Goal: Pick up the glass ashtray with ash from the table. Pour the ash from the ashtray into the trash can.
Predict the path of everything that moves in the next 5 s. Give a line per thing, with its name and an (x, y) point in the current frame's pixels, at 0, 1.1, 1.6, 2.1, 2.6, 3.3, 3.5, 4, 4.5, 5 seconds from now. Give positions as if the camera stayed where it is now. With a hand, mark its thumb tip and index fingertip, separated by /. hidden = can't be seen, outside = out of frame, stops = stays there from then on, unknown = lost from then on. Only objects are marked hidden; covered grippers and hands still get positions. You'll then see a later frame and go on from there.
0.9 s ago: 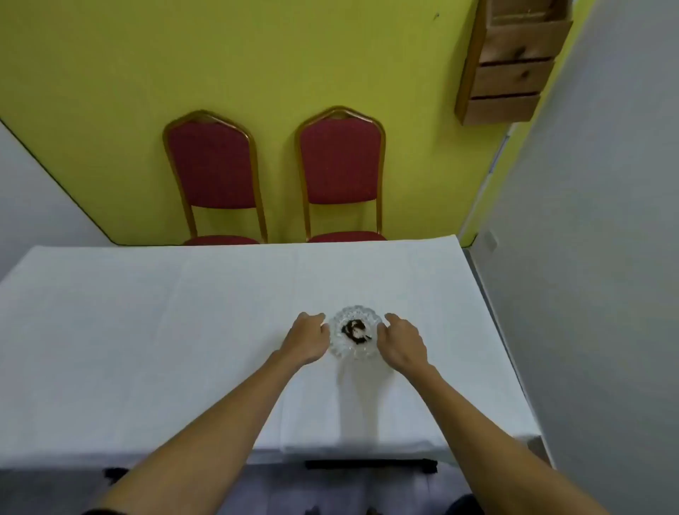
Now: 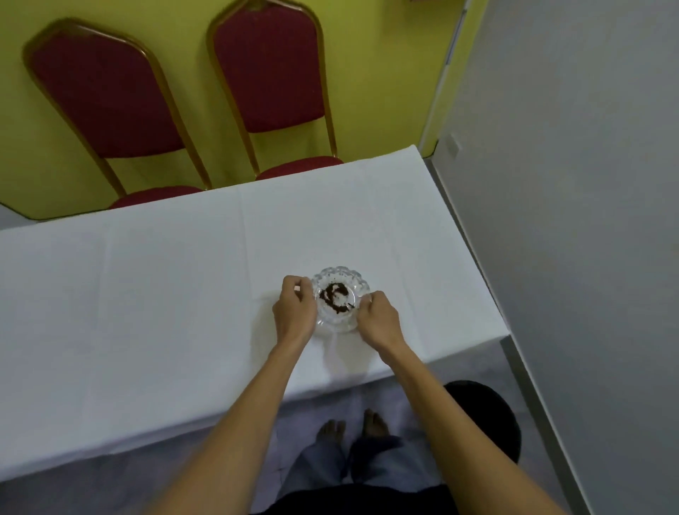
glass ashtray: (338, 298) (522, 501) (473, 445) (463, 429) (460, 428) (451, 425) (454, 423) (450, 423) (461, 438) (472, 439)
left hand: (305, 280)/(311, 286) (522, 459)/(502, 471) (476, 423)/(469, 431) (462, 404)/(458, 408) (457, 404)/(456, 393) (450, 411)/(451, 391) (450, 412)/(452, 392) (450, 415)/(452, 393) (465, 424)/(468, 405) (466, 415)/(472, 427)
right hand: (368, 299)/(363, 309) outside (494, 458)/(486, 450) (450, 443)/(469, 440) (463, 436)/(465, 436) (462, 430)/(456, 433) (465, 430)/(458, 432) (462, 427)/(456, 429) (463, 436)/(460, 438) (467, 448)/(473, 442)

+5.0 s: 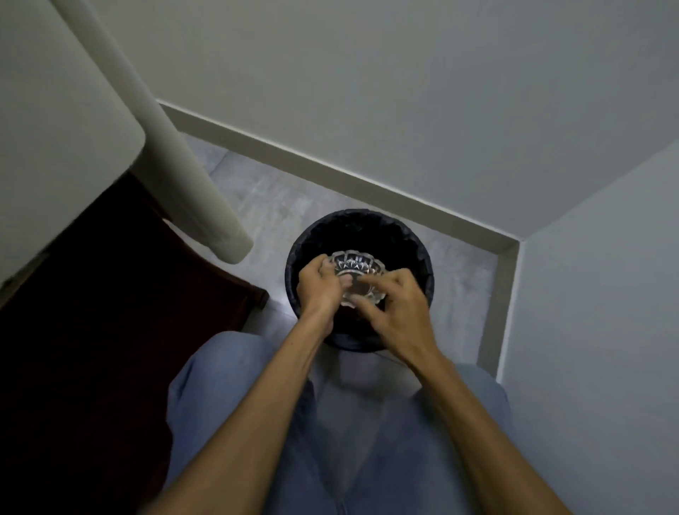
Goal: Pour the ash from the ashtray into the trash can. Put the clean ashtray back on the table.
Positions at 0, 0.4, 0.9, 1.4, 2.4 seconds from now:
glass ashtray: (355, 278) (359, 228) hidden hidden hidden
left hand: (326, 263)/(343, 267) (282, 205)/(294, 206) unknown
right hand: (359, 296)/(358, 280) (445, 168)/(394, 178) unknown

